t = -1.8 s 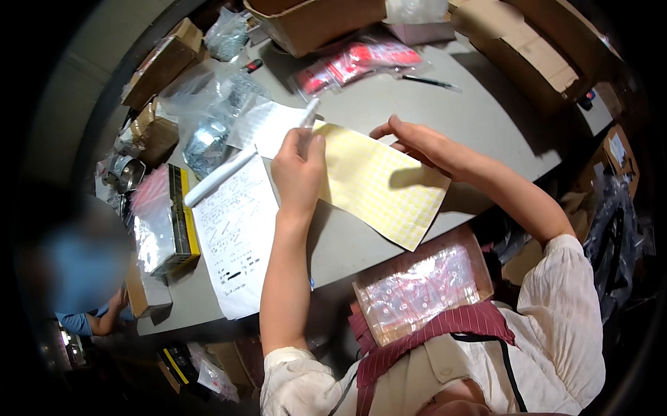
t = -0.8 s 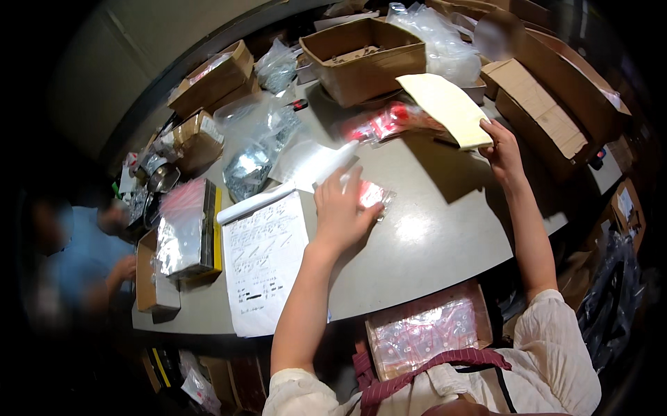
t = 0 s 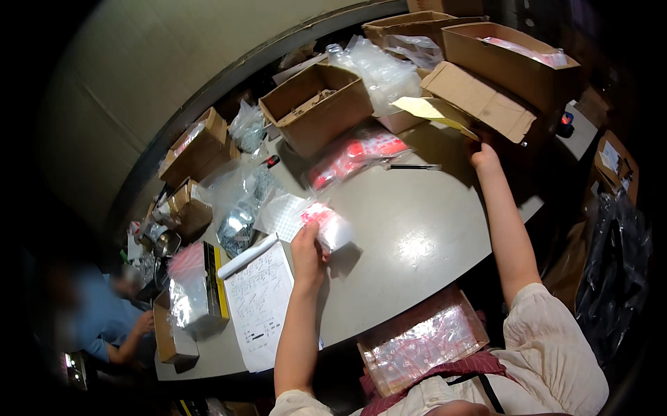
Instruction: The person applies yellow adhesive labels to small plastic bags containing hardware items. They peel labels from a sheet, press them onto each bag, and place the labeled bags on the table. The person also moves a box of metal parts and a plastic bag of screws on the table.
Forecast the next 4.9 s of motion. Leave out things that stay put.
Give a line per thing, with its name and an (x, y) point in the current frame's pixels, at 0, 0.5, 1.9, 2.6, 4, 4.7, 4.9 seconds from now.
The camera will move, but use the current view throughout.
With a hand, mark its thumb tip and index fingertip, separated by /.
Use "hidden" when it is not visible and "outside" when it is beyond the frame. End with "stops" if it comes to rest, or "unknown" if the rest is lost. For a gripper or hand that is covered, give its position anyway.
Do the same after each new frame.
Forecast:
yellow label sheet: (436, 113) (424, 116) (363, 240) stops
small red and white hardware packet: (327, 226) (336, 171) (335, 183) stops
shallow box of bagged hardware: (422, 342) (422, 342) (422, 342) (422, 342) (499, 190) (464, 176) (464, 176)
left hand: (314, 219)/(324, 224) (340, 203)/(332, 181) outside outside (324, 340)/(311, 299) (333, 348)/(328, 316) (317, 307)/(316, 288)
right hand: (474, 126)/(473, 124) (456, 131)/(453, 124) (399, 221)/(383, 205) (476, 284)/(475, 285) (556, 202)/(545, 198) (388, 116)/(394, 121) (362, 102)/(380, 112)

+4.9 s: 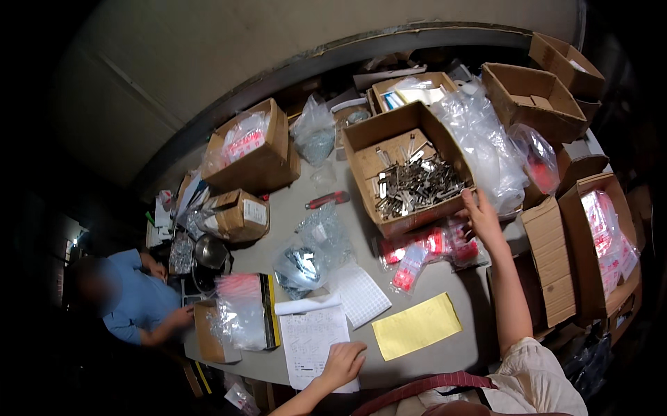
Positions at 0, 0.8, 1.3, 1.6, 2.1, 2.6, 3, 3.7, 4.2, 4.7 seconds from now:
cardboard box of metal parts: (406, 170) (358, 198) (384, 188) (406, 179) stops
large clear plastic bag: (482, 148) (479, 144) (483, 142) (494, 142) stops
left hand: (362, 358)/(365, 344) (330, 263)/(332, 252) (349, 248)/(350, 233) (391, 251)/(376, 231) (275, 296)/(272, 285) (259, 277)/(256, 275) (266, 226)/(261, 221) (302, 244)/(296, 238) (312, 238)/(306, 229) (307, 231)/(300, 226)
right hand: (463, 195)/(472, 195) (464, 188)/(470, 169) (498, 177)/(505, 157) (485, 177)/(479, 165) (508, 206)/(499, 201) (489, 244)/(480, 240) (419, 323)/(409, 310) (427, 333)/(423, 320) unknown

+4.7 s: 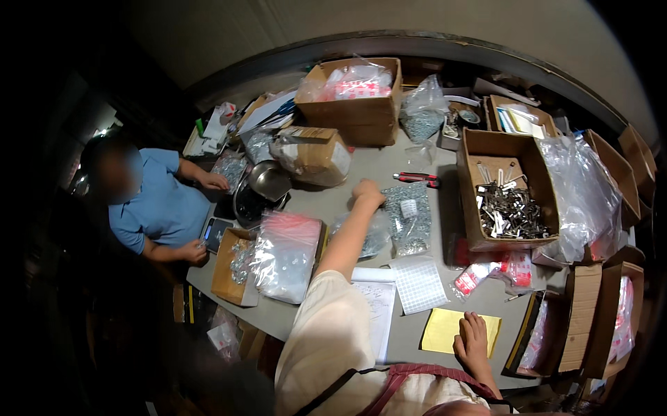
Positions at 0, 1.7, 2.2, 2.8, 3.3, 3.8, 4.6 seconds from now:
white gridded label sheet: (419, 284) (419, 284) (419, 284) (419, 284) (419, 284) (435, 281) (437, 272)
left hand: (379, 198)/(372, 189) (349, 210)/(342, 208) (381, 246)/(375, 243) (365, 241)/(361, 243) (396, 276)/(401, 264) (399, 265)/(404, 253) (358, 272)/(332, 212)
right hand: (459, 338)/(464, 321) (458, 336)/(463, 320) (458, 336)/(464, 320) (458, 336)/(464, 320) (454, 329)/(456, 312) (455, 307)/(449, 295) (410, 276)/(429, 237)

